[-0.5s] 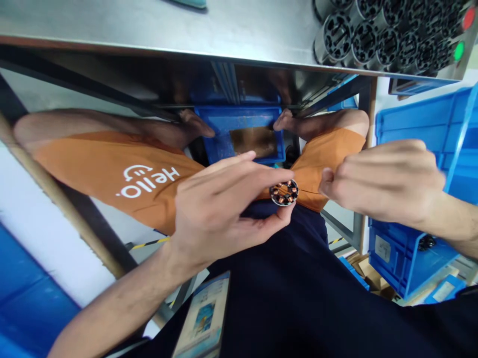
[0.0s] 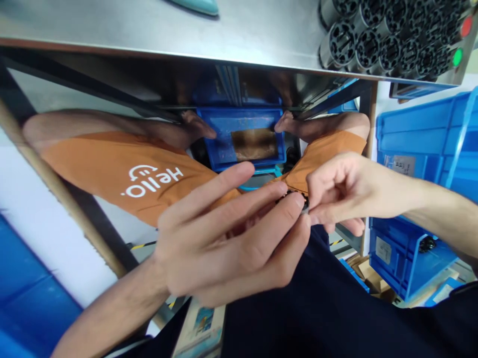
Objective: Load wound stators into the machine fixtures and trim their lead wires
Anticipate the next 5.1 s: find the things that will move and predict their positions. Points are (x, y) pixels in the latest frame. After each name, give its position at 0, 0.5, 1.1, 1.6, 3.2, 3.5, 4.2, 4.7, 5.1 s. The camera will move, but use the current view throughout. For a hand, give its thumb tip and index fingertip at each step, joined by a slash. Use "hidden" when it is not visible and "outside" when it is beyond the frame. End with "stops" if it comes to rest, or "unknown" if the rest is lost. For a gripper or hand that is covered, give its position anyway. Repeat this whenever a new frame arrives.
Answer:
blue-handled wire cutters: (196, 5) (196, 5) (226, 11) (349, 146) (291, 152) (333, 142) (351, 162) (357, 165) (376, 167)
copper-wound stator: (297, 202) (215, 194) (139, 204) (87, 202) (256, 180) (278, 165) (271, 166) (272, 171) (273, 177)

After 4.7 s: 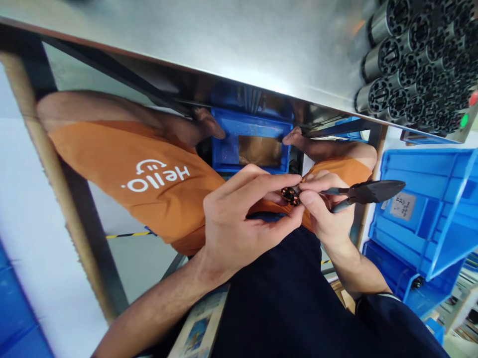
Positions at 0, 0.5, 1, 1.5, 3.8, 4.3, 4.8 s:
blue-handled wire cutters: (360, 194) (375, 202) (381, 224) (299, 208) hidden (263, 190) (297, 189)
copper-wound stator: (292, 196) (295, 205) (294, 199) (259, 170) hidden hidden hidden
left hand: (301, 198)/(305, 180) (306, 220)/(308, 196) (301, 216)/(295, 201) (271, 188)/(257, 174) unknown
right hand: (299, 194)/(296, 190) (304, 203)/(303, 204) (294, 209)/(298, 211) (295, 213)/(281, 184) unknown

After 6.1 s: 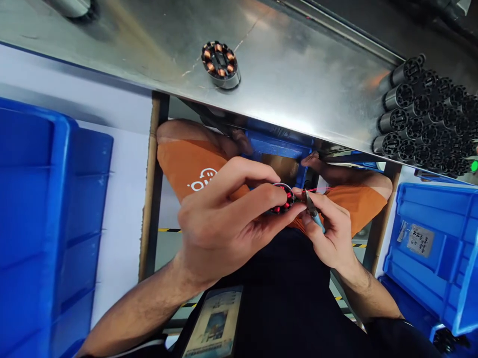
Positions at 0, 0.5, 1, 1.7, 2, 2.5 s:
blue-handled wire cutters: (313, 210) (310, 189) (365, 201) (370, 217) (379, 214) (387, 226)
red-wound stator: (282, 199) (294, 217) (311, 205) (314, 217) (317, 214) (318, 209)
left hand: (298, 200)/(289, 203) (305, 221)/(301, 216) (305, 238)/(298, 191) (327, 236)/(331, 213) (327, 230)/(333, 209) (330, 221)/(327, 205)
right hand: (304, 218)/(291, 192) (301, 217)/(288, 210) (304, 221)/(319, 209) (317, 221)/(315, 214) (322, 214)/(319, 215) (328, 215)/(319, 215)

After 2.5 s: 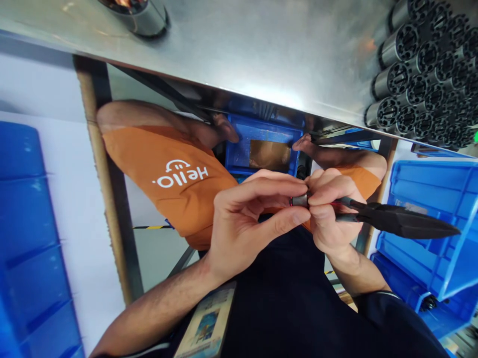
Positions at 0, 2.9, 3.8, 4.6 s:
blue-handled wire cutters: (385, 218) (266, 211) (303, 203) (294, 203)
copper-wound stator: (138, 13) (138, 13) (239, 164) (249, 197)
right hand: (310, 208)/(302, 208) (262, 217)/(252, 204) (293, 206)/(283, 192) (284, 208)/(265, 189)

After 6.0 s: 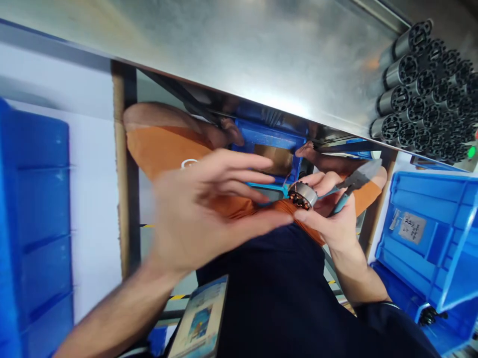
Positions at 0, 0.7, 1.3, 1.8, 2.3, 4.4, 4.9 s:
blue-handled wire cutters: (351, 184) (364, 208) (378, 207) (382, 217) (312, 213) hidden hidden
copper-wound stator: (302, 196) (308, 204) (312, 204) (315, 200) (281, 171) outside hidden
right hand: (292, 214)/(313, 201) (303, 211)/(305, 196) (325, 203)/(318, 207) (322, 213)/(316, 213) (306, 213)/(292, 205) unknown

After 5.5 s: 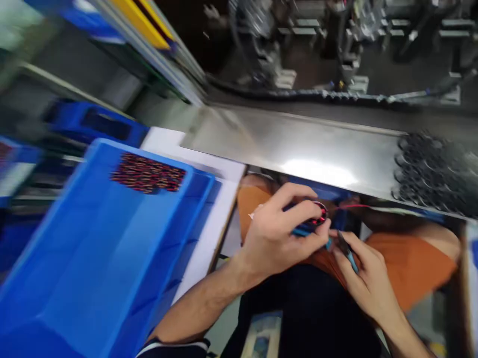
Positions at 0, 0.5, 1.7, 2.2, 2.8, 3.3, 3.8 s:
blue-handled wire cutters: (347, 251) (345, 246) (357, 226) (382, 248) (376, 246) (385, 243) (384, 248)
red-wound stator: (317, 214) (319, 231) (340, 249) (343, 242) (343, 254) (342, 249) (342, 246)
left hand: (326, 219)/(322, 219) (330, 232)/(325, 232) unknown
right hand: (335, 251)/(325, 238) (334, 246)/(323, 233) (332, 248)/(336, 243) (323, 251)/(342, 243) (335, 250)/(336, 237) (342, 240)/(345, 246) (338, 243)/(341, 246)

